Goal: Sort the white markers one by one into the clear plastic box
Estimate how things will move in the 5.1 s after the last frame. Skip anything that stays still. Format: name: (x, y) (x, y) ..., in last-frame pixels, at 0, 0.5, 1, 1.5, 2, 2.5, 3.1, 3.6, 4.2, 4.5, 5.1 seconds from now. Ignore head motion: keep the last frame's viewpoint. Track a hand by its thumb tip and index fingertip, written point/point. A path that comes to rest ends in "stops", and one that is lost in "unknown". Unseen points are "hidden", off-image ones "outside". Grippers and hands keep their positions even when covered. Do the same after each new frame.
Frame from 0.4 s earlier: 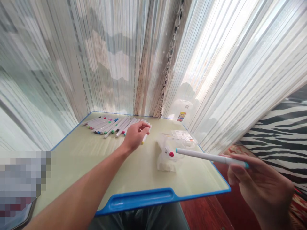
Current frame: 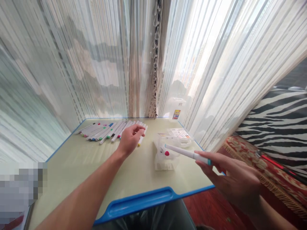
white marker with teal ends: (188, 154) (173, 153) (168, 150) stops
left hand: (145, 130)/(145, 131) (146, 131)/(146, 132) (146, 131)/(146, 132) (147, 132)/(146, 131) (147, 132)/(146, 131) (147, 132)/(146, 131) (147, 132)/(145, 131) (144, 131)/(143, 131) (141, 132)/(141, 133) (144, 140)/(143, 140) (144, 141)/(141, 141)
right hand: (200, 162)/(199, 156) (177, 163)/(176, 156) (171, 159)/(171, 152) (173, 158)/(169, 155) (174, 157)/(171, 157) (175, 154)/(170, 153) (175, 108)/(171, 109) (168, 121)/(165, 122) (166, 124)/(164, 126) (165, 125)/(163, 127) (163, 126)/(162, 128)

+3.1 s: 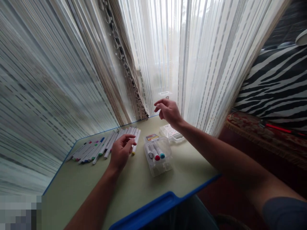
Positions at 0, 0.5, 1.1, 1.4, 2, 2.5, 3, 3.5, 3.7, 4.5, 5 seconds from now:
white marker with yellow ends: (137, 142) (137, 142) (137, 142) (138, 138) (141, 140) (141, 138) (136, 136) (145, 124) (145, 127) (142, 129) (142, 127)
left hand: (136, 139)/(136, 138) (133, 140)/(133, 139) (131, 141)/(132, 141) (137, 148)/(137, 147) (138, 149)/(136, 149) (136, 144)/(136, 144) (133, 142)/(132, 141) (133, 135)/(135, 132) (133, 135)/(135, 131) (130, 133)/(130, 133) (129, 135)/(130, 132)
right hand: (158, 107)/(155, 108) (157, 120)/(155, 123) (156, 124)/(155, 126) (155, 125)/(154, 128) (154, 127)/(154, 129) (154, 126)/(154, 128) (154, 126)/(154, 128) (154, 118)/(153, 116) (153, 120)/(153, 120) (151, 124)/(150, 124) (152, 122)/(151, 122)

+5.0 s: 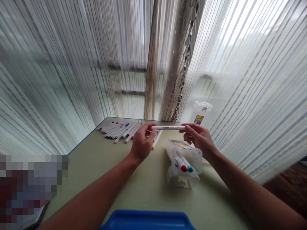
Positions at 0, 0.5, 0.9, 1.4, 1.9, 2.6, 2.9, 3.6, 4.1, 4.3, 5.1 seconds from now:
left hand: (156, 130)/(157, 127) (161, 131)/(159, 132) (163, 133)/(160, 132) (161, 131)/(160, 134) stops
right hand: (185, 127)/(181, 126) (180, 133)/(181, 129) (180, 132)/(183, 131) (180, 132)/(184, 132) (180, 133)/(179, 131) (180, 132)/(178, 131) (178, 134)/(177, 132) (178, 133)/(176, 133) (178, 133)/(177, 133) (178, 134)/(176, 133) (180, 130)/(177, 131)

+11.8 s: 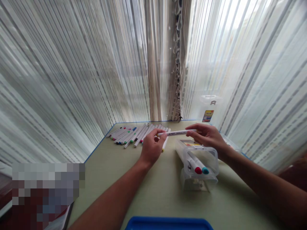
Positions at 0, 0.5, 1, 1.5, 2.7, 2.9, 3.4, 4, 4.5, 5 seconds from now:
left hand: (167, 134)/(166, 135) (165, 133)/(165, 135) (167, 133)/(166, 135) (161, 132)/(165, 133) (166, 133)/(166, 134) (163, 132)/(166, 133) (160, 131)/(165, 132) (163, 130)/(162, 130) (170, 135)/(163, 133) (164, 131)/(165, 134)
right hand: (186, 132)/(185, 132) (186, 133)/(184, 132) (186, 133)/(184, 132) (187, 131)/(184, 131) (186, 133)/(184, 132) (187, 131)/(184, 131) (191, 126)/(186, 128) (189, 129)/(186, 128) (186, 134)/(185, 130) (188, 129)/(186, 132)

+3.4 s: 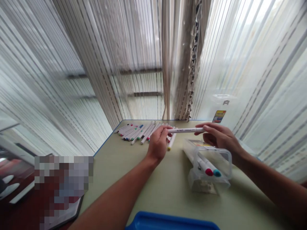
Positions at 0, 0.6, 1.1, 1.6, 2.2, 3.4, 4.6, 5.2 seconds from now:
left hand: (168, 129)/(173, 130) (172, 128)/(170, 129) (178, 134)/(171, 131) (172, 129)/(173, 132) (178, 132)/(174, 131) (175, 129)/(173, 130) (177, 133)/(175, 133) (175, 132)/(175, 132)
right hand: (202, 126)/(196, 128) (199, 128)/(196, 128) (196, 133)/(195, 129) (199, 129)/(196, 131) (196, 133)/(196, 130) (201, 125)/(196, 127) (198, 129)/(197, 132) (197, 131)/(194, 129)

